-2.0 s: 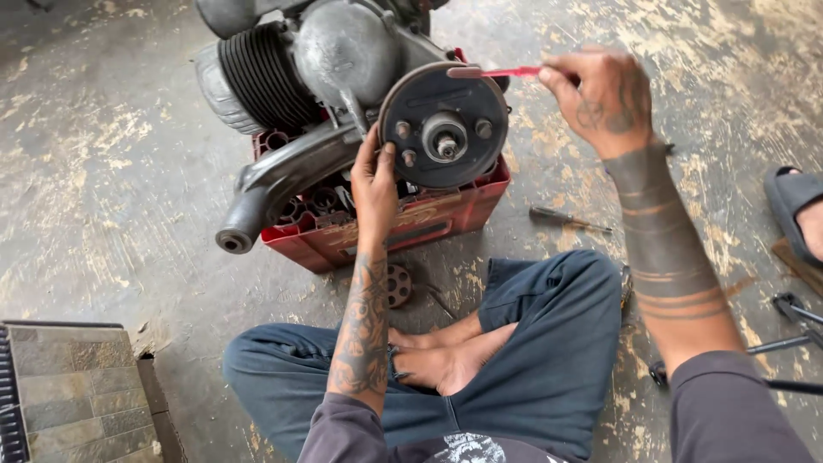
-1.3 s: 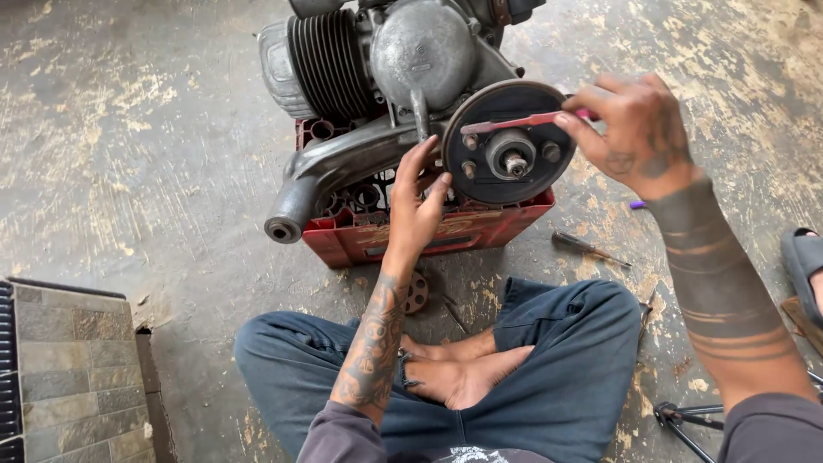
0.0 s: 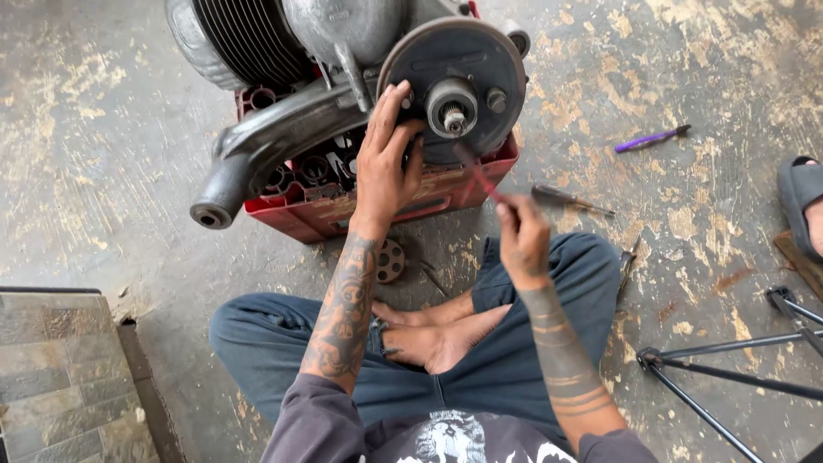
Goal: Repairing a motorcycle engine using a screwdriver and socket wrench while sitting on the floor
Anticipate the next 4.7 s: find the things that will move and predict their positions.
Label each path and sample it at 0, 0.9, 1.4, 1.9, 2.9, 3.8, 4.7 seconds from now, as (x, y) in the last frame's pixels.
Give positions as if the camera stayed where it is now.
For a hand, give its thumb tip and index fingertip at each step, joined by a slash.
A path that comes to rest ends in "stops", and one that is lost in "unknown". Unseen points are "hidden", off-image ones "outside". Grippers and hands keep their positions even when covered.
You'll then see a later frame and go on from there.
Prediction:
red toothbrush: (486, 184) (515, 167) (483, 151) (471, 150) (466, 191) (476, 249) (514, 226)
left hand: (416, 147)/(421, 136) (414, 148)/(418, 138) (419, 139)/(420, 131) (422, 135)/(418, 129) (403, 149)/(413, 129) (405, 272)/(406, 243) (401, 276)/(398, 259)
right hand: (509, 206)/(508, 197) (517, 205)/(526, 179) (488, 209)/(489, 179) (479, 192)/(477, 161) (480, 223)/(473, 199) (499, 252)/(495, 244) (521, 238)/(520, 234)

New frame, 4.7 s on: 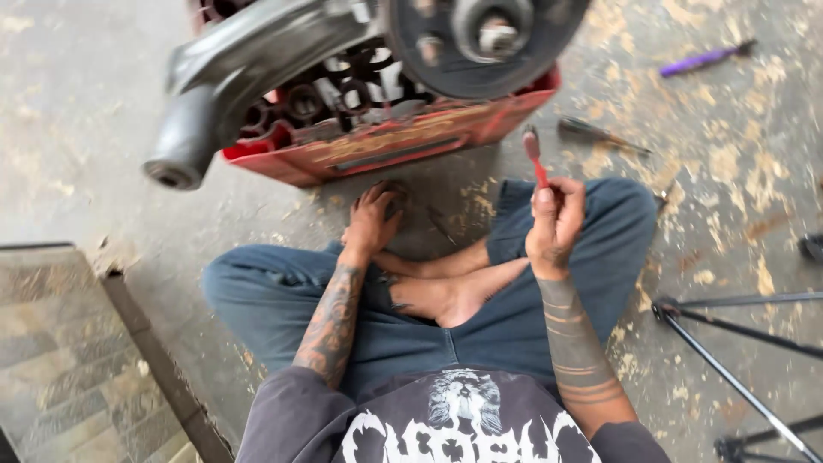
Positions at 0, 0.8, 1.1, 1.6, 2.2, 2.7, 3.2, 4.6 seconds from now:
red toothbrush: (540, 171) (432, 208) (426, 213) (432, 215) (433, 215) (433, 211) (378, 88) (278, 119)
left hand: (401, 216)/(398, 197) (382, 209)/(379, 187) (379, 210)/(379, 190) (377, 203)/(376, 190) (377, 202)/(372, 188) (378, 204)/(375, 190) (208, 210)/(211, 196) (54, 114)/(78, 72)
right hand: (547, 187)/(545, 180) (446, 218)/(460, 216) (438, 223)/(448, 223) (443, 222)/(446, 220) (445, 220)/(445, 216) (448, 223)/(450, 217) (404, 141)/(390, 98) (306, 150)/(285, 114)

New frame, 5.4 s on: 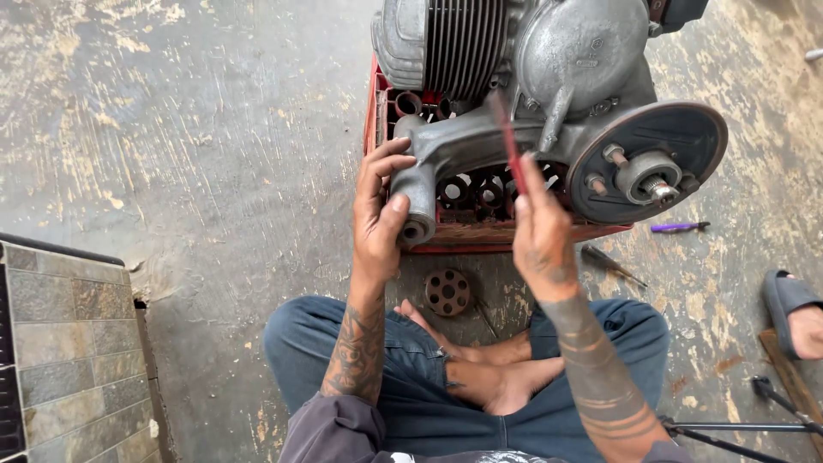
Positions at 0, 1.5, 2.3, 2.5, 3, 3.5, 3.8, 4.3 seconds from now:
red toothbrush: (512, 150) (520, 57) (506, 89) (522, 87) (476, 180) (502, 187) (686, 176) (711, 205)
left hand: (410, 200)/(416, 159) (441, 218)/(444, 181) (429, 213)/(443, 199) (431, 209)/(446, 205) (434, 207)/(448, 205) (446, 219)/(455, 224) (493, 229)/(512, 212) (679, 142)/(716, 103)
right hand: (522, 196)/(518, 155) (519, 141)/(525, 81) (512, 162)/(510, 109) (530, 161)/(525, 110) (507, 226)/(495, 184) (524, 239)/(510, 193) (695, 227)/(694, 191) (711, 232)/(713, 208)

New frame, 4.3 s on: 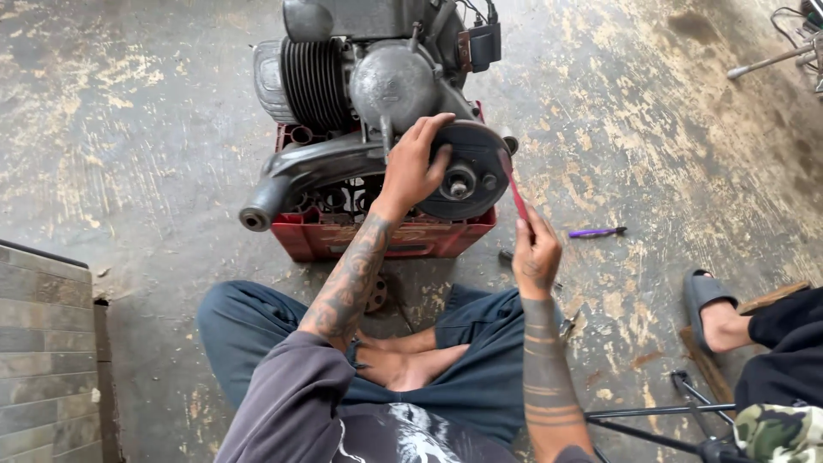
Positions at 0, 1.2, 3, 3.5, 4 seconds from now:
red toothbrush: (517, 197) (505, 216) (476, 47) (471, 99) (504, 4)
right hand: (519, 219)/(520, 200) (514, 247)/(515, 231) (516, 78)/(501, 60) (505, 110)/(491, 99) (524, 23)/(514, 21)

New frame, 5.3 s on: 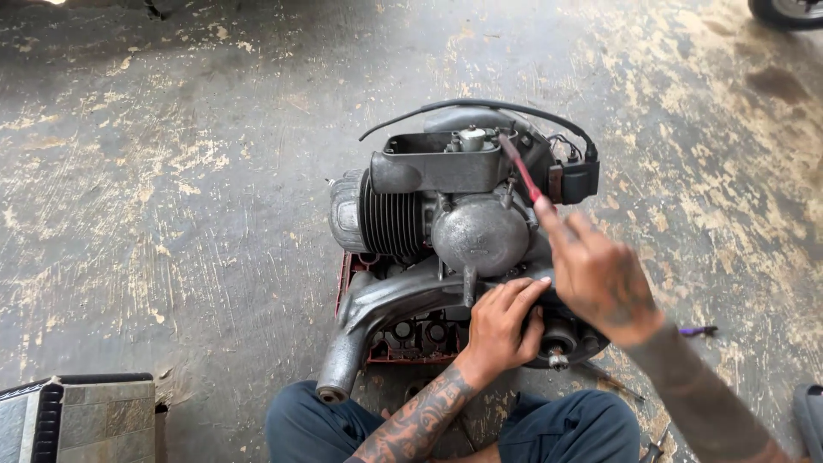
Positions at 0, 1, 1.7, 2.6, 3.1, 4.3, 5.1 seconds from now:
red toothbrush: (527, 180) (475, 205) (464, 259) (451, 294) (438, 290) (403, 386) (405, 437)
left hand: (538, 311)/(545, 275) (418, 349)/(409, 308) (369, 330)/(354, 295) (363, 325)/(361, 286) (333, 332)/(291, 289) (344, 322)/(346, 300) (238, 379)/(298, 317)
right hand: (560, 231)/(547, 200) (512, 213)/(493, 199) (496, 257)/(484, 249) (466, 324)/(459, 302) (444, 331)/(437, 306) (412, 408)/(406, 371) (430, 448)/(408, 433)

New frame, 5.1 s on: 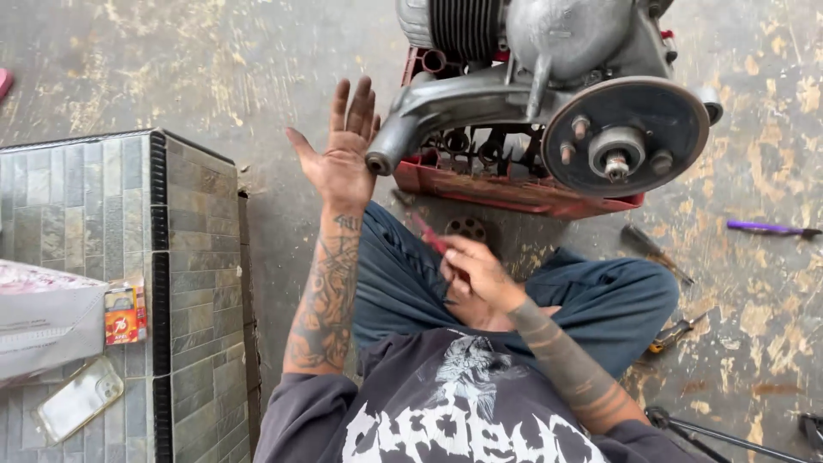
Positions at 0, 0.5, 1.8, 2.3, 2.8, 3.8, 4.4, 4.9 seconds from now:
red toothbrush: (430, 235) (456, 178) (449, 201) (464, 122) (485, 15) (488, 26) (484, 78) (622, 171)
left hand: (287, 129)/(348, 78) (270, 183)/(326, 129) (420, 110)/(420, 88) (443, 129)/(420, 97) (422, 120)/(414, 94) (417, 120)/(416, 95) (413, 120)/(414, 97) (408, 126)/(414, 106)
right hand: (451, 248)/(433, 235) (472, 196)/(454, 185) (457, 236)/(456, 209) unknown

